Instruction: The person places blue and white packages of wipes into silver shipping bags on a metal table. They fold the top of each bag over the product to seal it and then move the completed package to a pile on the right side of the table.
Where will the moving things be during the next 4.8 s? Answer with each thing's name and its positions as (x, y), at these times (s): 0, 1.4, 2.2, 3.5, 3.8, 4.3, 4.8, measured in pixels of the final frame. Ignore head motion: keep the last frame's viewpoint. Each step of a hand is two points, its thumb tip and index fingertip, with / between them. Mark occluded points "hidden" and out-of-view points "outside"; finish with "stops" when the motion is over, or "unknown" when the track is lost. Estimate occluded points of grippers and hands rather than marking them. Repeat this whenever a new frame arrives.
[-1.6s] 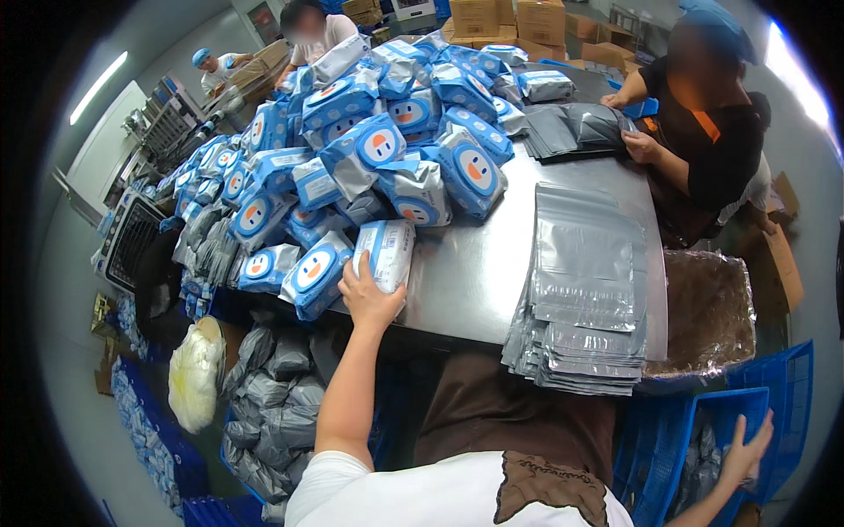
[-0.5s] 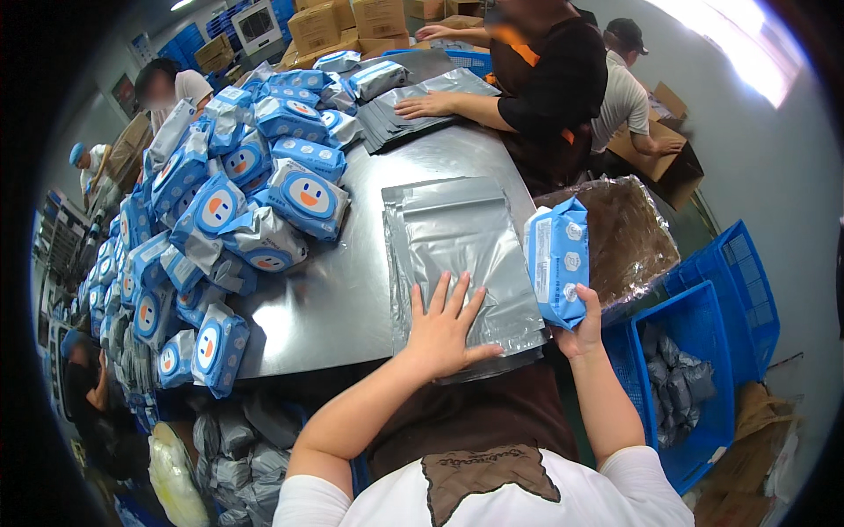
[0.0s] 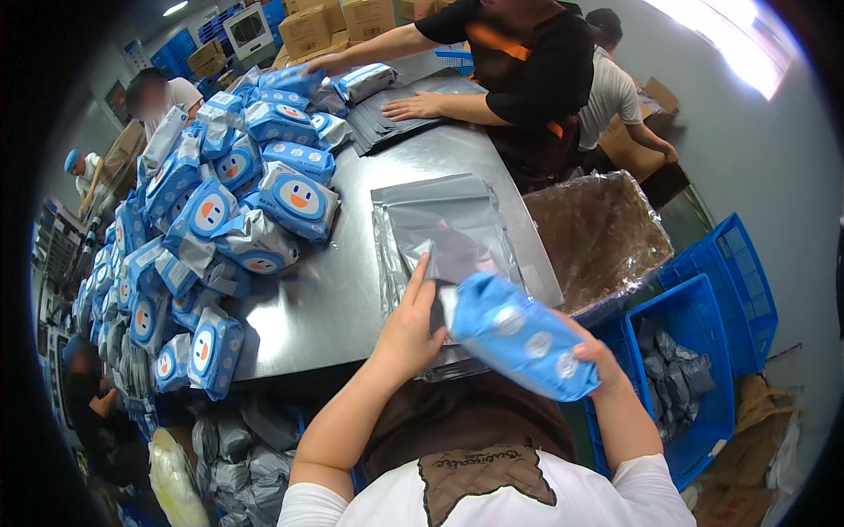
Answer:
blue and white wipes pack: (215, 353) (215, 353) (215, 353) (217, 345) (228, 348) (485, 253) (532, 294)
silver shipping bag: (451, 263) (449, 256) (450, 265) (709, 340) hidden hidden hidden
left hand: (446, 330)/(437, 290) (434, 346)/(416, 331) (383, 355)/(374, 335) (239, 377)/(200, 330) (238, 370)/(208, 331) (453, 332)/(457, 315) (437, 339)/(440, 316)
right hand: (578, 349)/(534, 310) (442, 331)/(448, 321) (584, 240)/(585, 220) (708, 319)/(728, 305) (574, 302)/(584, 265) (506, 296)/(522, 234) (587, 309)/(546, 283)

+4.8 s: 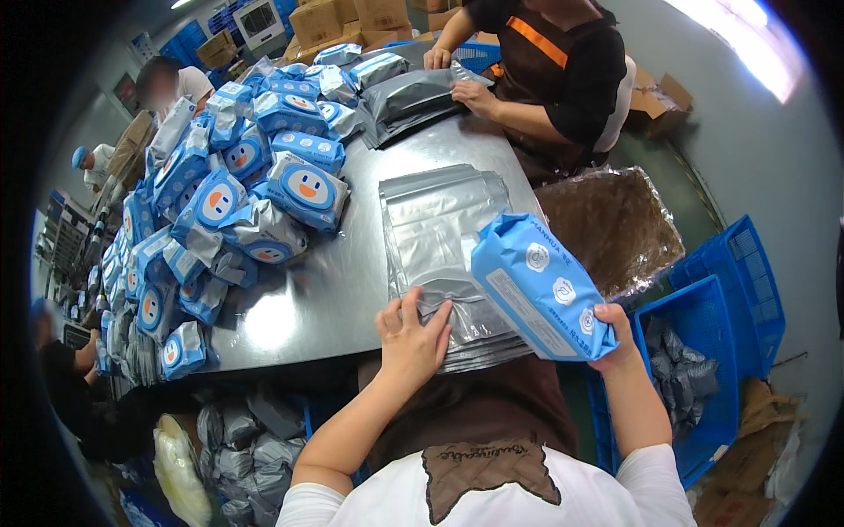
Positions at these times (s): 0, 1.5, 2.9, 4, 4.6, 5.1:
blue and white wipes pack: (541, 289) (513, 318) hidden hidden hidden hidden
silver shipping bag: (450, 262) (458, 238) (457, 250) (457, 249) (445, 241) hidden
left hand: (444, 331)/(448, 308) (463, 323)/(470, 258) (437, 357)/(416, 357) (416, 317)/(414, 319) (400, 270)/(391, 262) (269, 266)/(253, 216)
right hand: (596, 307)/(555, 278) (524, 353)/(532, 296) (443, 357)/(440, 339) (512, 304)/(520, 308) (472, 264)/(476, 211) (632, 305)/(653, 272)

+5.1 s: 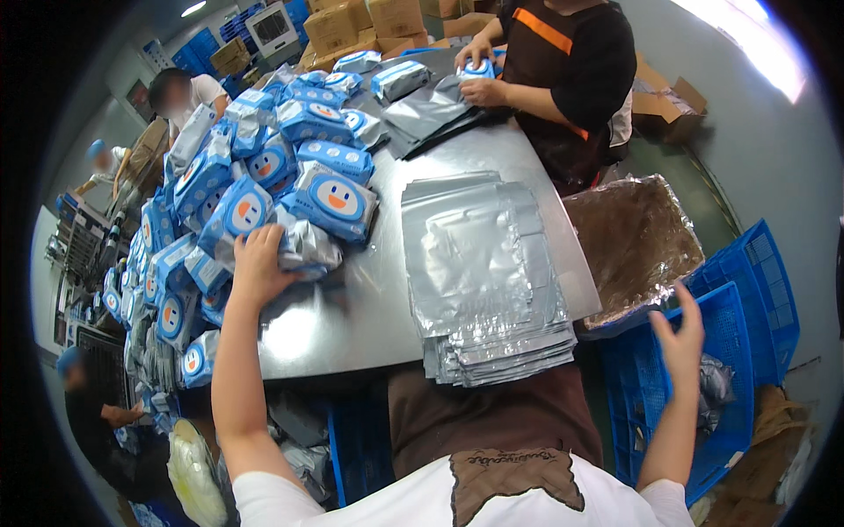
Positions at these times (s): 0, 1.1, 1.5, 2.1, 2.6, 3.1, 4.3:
blue and white wipes pack: (298, 248) (537, 329) (524, 318) (521, 322) hidden hidden hidden
blue and white wipes pack: (241, 216) (241, 216) (241, 216) (241, 216) (241, 216) (241, 216) (297, 253)
silver shipping bag: (477, 263) (486, 242) (487, 241) (500, 253) (485, 258) (497, 262) (561, 251)
left hand: (300, 276)/(283, 227) (487, 331)/(481, 259) (483, 346)/(486, 288) (486, 350)/(474, 321) (481, 365)/(460, 363) (463, 374)/(441, 360) (381, 255)/(357, 242)
right hand: (657, 317)/(678, 284) (568, 370)/(559, 302) (524, 359)/(545, 290) (522, 353)/(534, 341) (481, 364)/(483, 351) (626, 260)/(624, 245) (582, 259)/(580, 214)

